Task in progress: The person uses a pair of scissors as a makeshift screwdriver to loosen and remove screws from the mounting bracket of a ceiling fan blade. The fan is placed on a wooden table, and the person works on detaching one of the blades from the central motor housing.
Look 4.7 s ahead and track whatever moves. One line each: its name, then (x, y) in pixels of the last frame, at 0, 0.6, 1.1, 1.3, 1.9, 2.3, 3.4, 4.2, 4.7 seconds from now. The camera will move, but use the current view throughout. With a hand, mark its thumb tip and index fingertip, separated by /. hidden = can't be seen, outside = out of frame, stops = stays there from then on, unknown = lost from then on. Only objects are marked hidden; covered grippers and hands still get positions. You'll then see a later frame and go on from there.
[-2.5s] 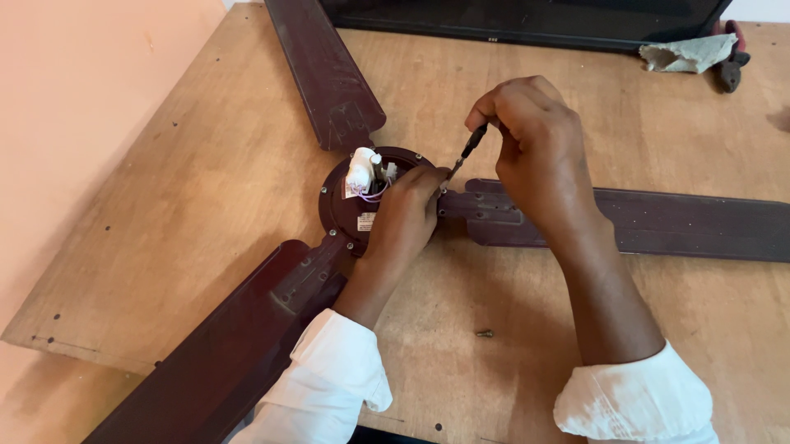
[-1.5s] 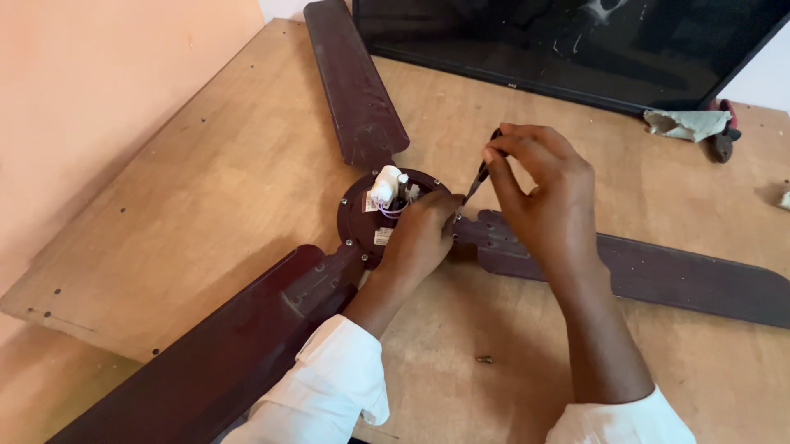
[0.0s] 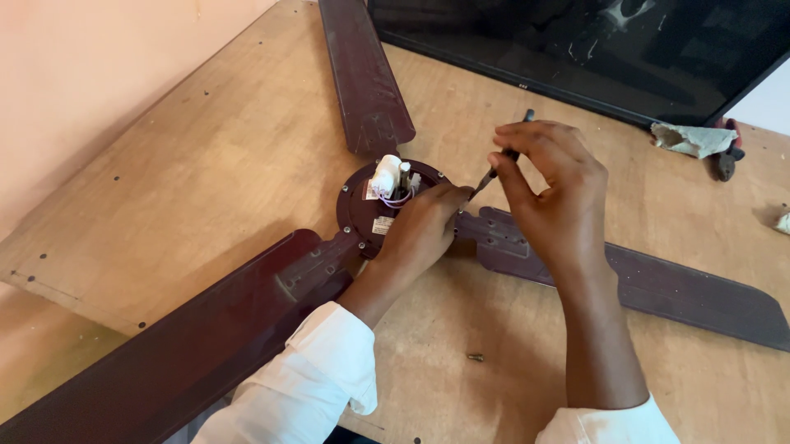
right hand: (496, 153)/(499, 136) (535, 158)/(514, 121) (522, 148)/(511, 133) (495, 158)/(507, 133) (538, 165)/(502, 133) (530, 155)/(505, 122) (496, 165)/(495, 137) (502, 154)/(502, 129) (505, 151)/(508, 124)

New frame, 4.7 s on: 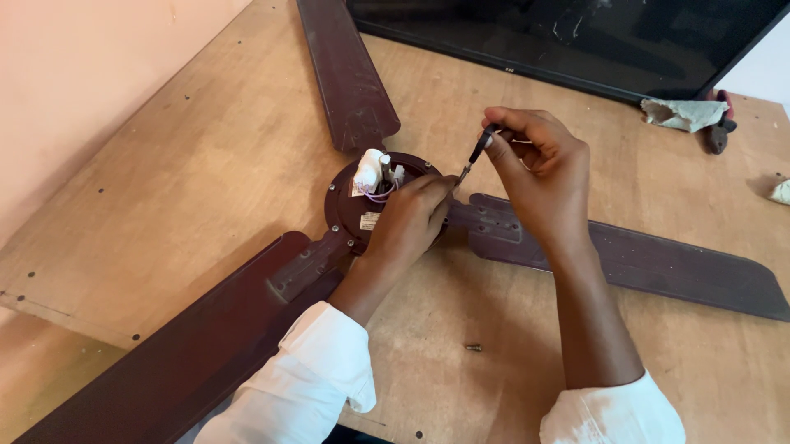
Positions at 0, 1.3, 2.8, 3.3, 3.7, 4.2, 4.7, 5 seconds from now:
right hand: (488, 138)/(490, 111) (494, 126)/(499, 106) (486, 142)/(477, 120) (527, 141)/(493, 111) (536, 139)/(510, 110) (489, 132)/(507, 115) (495, 134)/(487, 114) (525, 141)/(494, 117)

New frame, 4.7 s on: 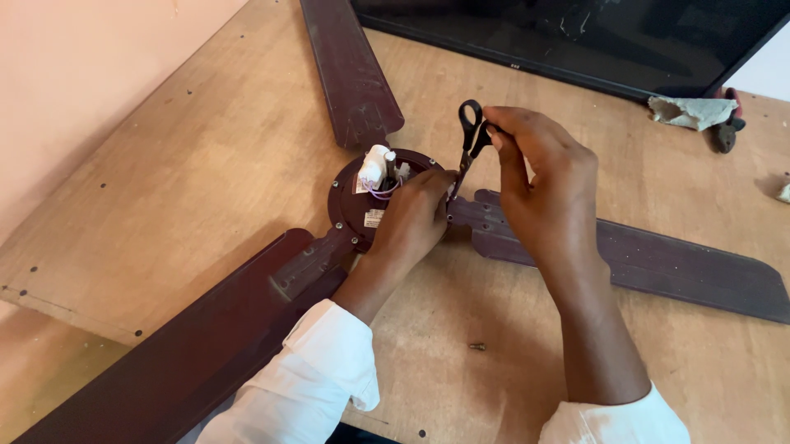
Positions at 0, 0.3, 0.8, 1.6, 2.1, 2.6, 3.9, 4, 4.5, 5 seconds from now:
black-handled scissors: (468, 152) (472, 153) (483, 157) (485, 155) (486, 147) (475, 155) (486, 160) (489, 159) (484, 149) (471, 156)
right hand: (498, 131)/(491, 111) (529, 139)/(498, 114) (516, 130)/(496, 113) (519, 131)/(494, 104) (492, 125)/(510, 115) (520, 129)/(506, 115) (543, 144)/(507, 112) (547, 138)/(509, 104) (503, 136)/(506, 99) (513, 130)/(500, 104)

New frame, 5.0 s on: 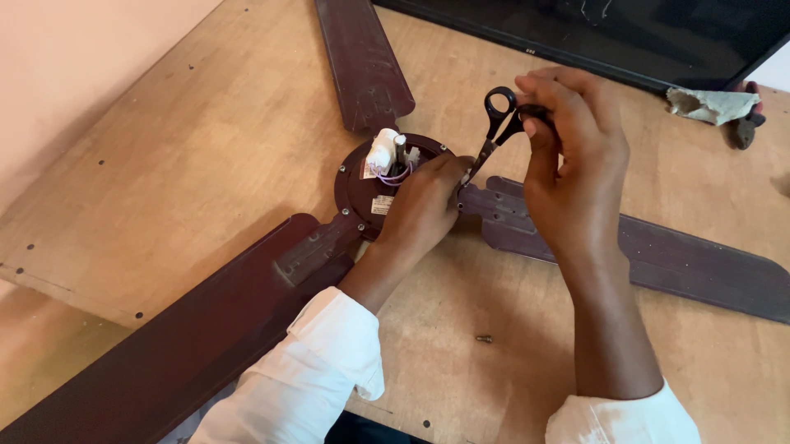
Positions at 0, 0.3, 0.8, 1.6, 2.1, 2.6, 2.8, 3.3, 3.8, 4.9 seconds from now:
black-handled scissors: (491, 141) (497, 143) (504, 128) (498, 142) (491, 139) (501, 136) (508, 127) (502, 138) (500, 142) (504, 129)
right hand: (538, 114)/(526, 85) (550, 125)/(524, 97) (492, 138)/(507, 104) (541, 116)/(525, 106) (526, 115)/(512, 88) (536, 122)/(523, 112) (497, 132)/(519, 116) (552, 117)/(521, 92) (498, 116)/(518, 109) (516, 126)/(532, 60)

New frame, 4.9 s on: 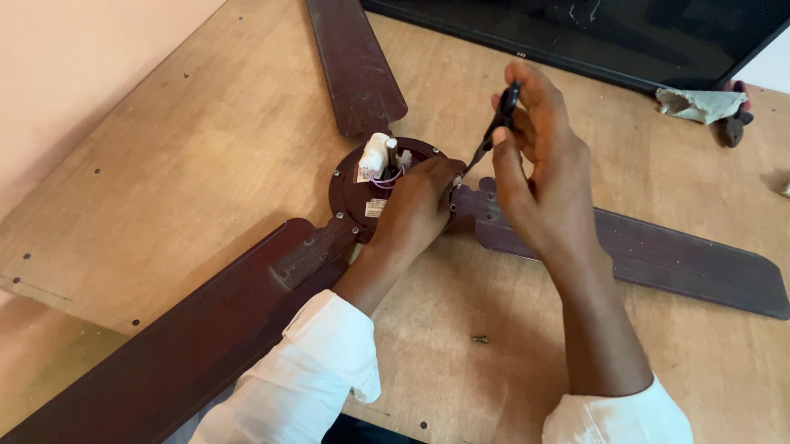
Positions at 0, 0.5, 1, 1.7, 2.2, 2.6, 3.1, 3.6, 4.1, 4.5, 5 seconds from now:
black-handled scissors: (492, 131) (486, 144) (487, 135) (478, 141) (492, 140) (490, 140) (496, 140) (475, 147) (480, 154) (496, 159) (558, 203)
right hand: (504, 127)/(518, 63) (529, 114)/(513, 104) (491, 148)/(500, 97) (513, 119)/(489, 102) (534, 120)/(508, 108) (525, 113)/(519, 75) (542, 106)/(521, 98) (498, 122)/(504, 95) (527, 133)/(501, 129) (539, 127)/(521, 125) (603, 180)/(616, 174)

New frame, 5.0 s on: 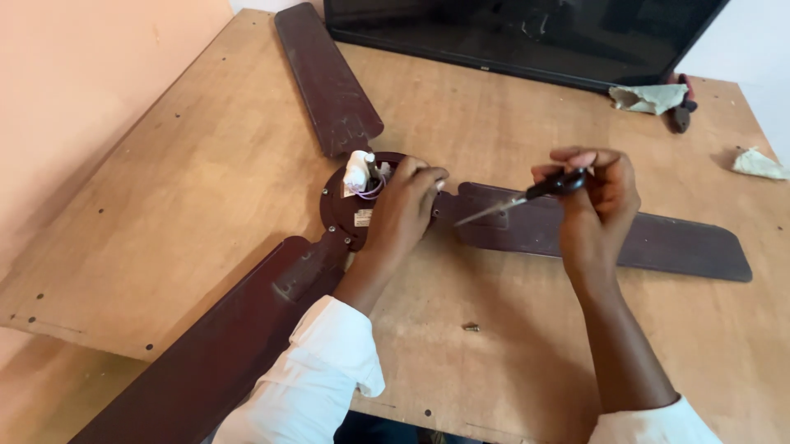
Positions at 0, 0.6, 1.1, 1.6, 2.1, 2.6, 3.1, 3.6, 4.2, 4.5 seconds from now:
black-handled scissors: (531, 195) (573, 240) (571, 238) (589, 300) (626, 394) (656, 392) (631, 346) (619, 343) (599, 327) (566, 301)
maroon fan blade: (605, 234) (605, 234) (605, 234) (605, 234) (642, 247) (656, 241) (763, 259) (747, 266) (740, 265) (728, 269)
small metal screw: (441, 186) hidden hidden (442, 357) (442, 357) (442, 357) hidden hidden hidden hidden
left hand: (437, 186)/(444, 173) (476, 258)/(486, 250) (467, 329)/(477, 322) (470, 273)/(488, 201) (491, 271)/(494, 203) (502, 266)/(515, 216) (615, 275)/(619, 223) (592, 277)/(600, 227) (560, 263)/(587, 234) (559, 247)/(557, 216)
right hand: (568, 170)/(577, 164) (609, 226)/(616, 217) (606, 224)/(611, 215) (617, 266)/(584, 257) (619, 341)/(580, 342) (659, 339)/(611, 336) (644, 295)/(599, 289) (630, 293)/(589, 286) (607, 279)/(578, 273) (572, 257)/(560, 250)

